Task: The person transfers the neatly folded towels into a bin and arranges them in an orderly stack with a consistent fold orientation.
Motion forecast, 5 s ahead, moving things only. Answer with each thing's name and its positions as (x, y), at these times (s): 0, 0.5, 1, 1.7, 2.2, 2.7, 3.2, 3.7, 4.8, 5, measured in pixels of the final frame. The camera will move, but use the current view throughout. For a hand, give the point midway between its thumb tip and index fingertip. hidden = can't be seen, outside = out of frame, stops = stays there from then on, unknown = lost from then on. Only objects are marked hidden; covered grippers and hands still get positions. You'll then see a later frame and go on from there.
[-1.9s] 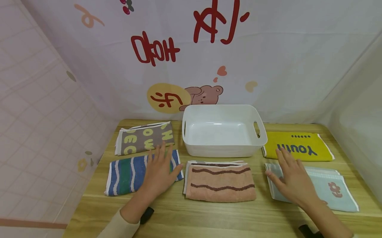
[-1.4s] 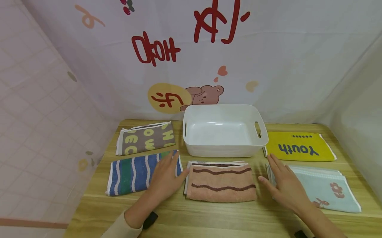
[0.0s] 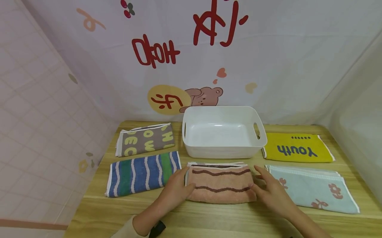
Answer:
left hand: (192, 175) (192, 176) (195, 175) (203, 182) (200, 180) (199, 179) (198, 180) (198, 181) (197, 177) (197, 176)
right hand: (253, 175) (250, 176) (247, 178) (245, 180) (246, 178) (245, 178) (246, 180) (249, 182) (253, 175) (255, 172)

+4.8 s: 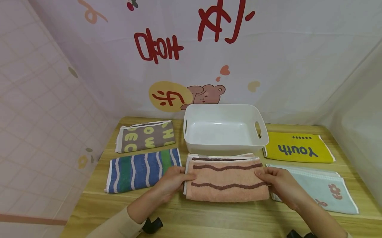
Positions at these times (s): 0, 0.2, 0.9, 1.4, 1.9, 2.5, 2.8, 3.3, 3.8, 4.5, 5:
pink towel with brown wavy stripes: (226, 178) (227, 177) (230, 170) (231, 160) (232, 150) (233, 138) (230, 133) (229, 125) (227, 122) (227, 123) (225, 127)
left hand: (198, 176) (198, 174) (199, 167) (200, 156) (200, 147) (202, 135) (202, 129) (201, 123) (201, 120) (200, 121) (197, 122)
right hand: (255, 174) (256, 172) (261, 163) (263, 155) (265, 145) (263, 134) (260, 128) (257, 120) (254, 116) (251, 117) (248, 122)

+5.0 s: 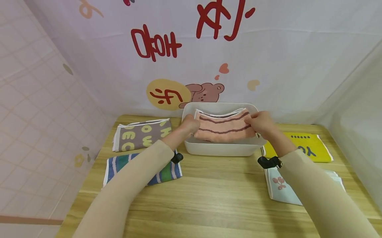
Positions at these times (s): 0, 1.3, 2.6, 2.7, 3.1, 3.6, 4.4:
pink towel with brown wavy stripes: (224, 126) (221, 132) stops
left hand: (196, 121) (196, 127) (196, 121) (196, 120) (200, 115) (195, 110) (209, 124)
right hand: (246, 121) (247, 131) (246, 128) (245, 124) (251, 117) (269, 121) (310, 143)

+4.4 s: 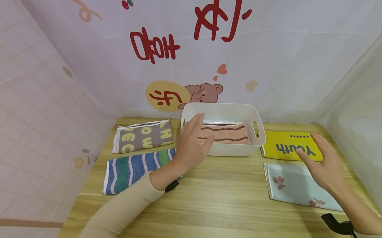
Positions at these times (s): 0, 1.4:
left hand: (209, 124) (276, 166)
right hand: (308, 141) (344, 166)

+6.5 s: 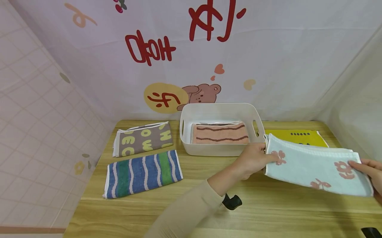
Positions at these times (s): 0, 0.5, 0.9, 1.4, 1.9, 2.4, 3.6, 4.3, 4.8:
light blue towel with pink flowers: (315, 167) (303, 155) (287, 146) (272, 136) (256, 127) (242, 122) (225, 122) (222, 127) (222, 130)
left hand: (283, 158) (269, 147) (255, 137) (239, 129) (224, 122) (213, 119) (200, 118) (200, 124) (197, 126)

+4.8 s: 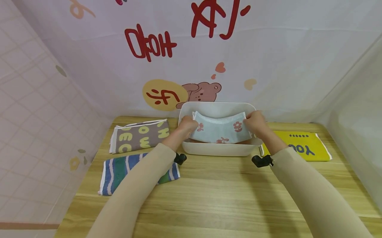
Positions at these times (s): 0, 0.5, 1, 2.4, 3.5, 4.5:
left hand: (196, 125) (195, 125) (196, 122) (174, 115) (139, 140) (105, 148)
right hand: (245, 123) (249, 126) (245, 125) (237, 117) (207, 137) (169, 155)

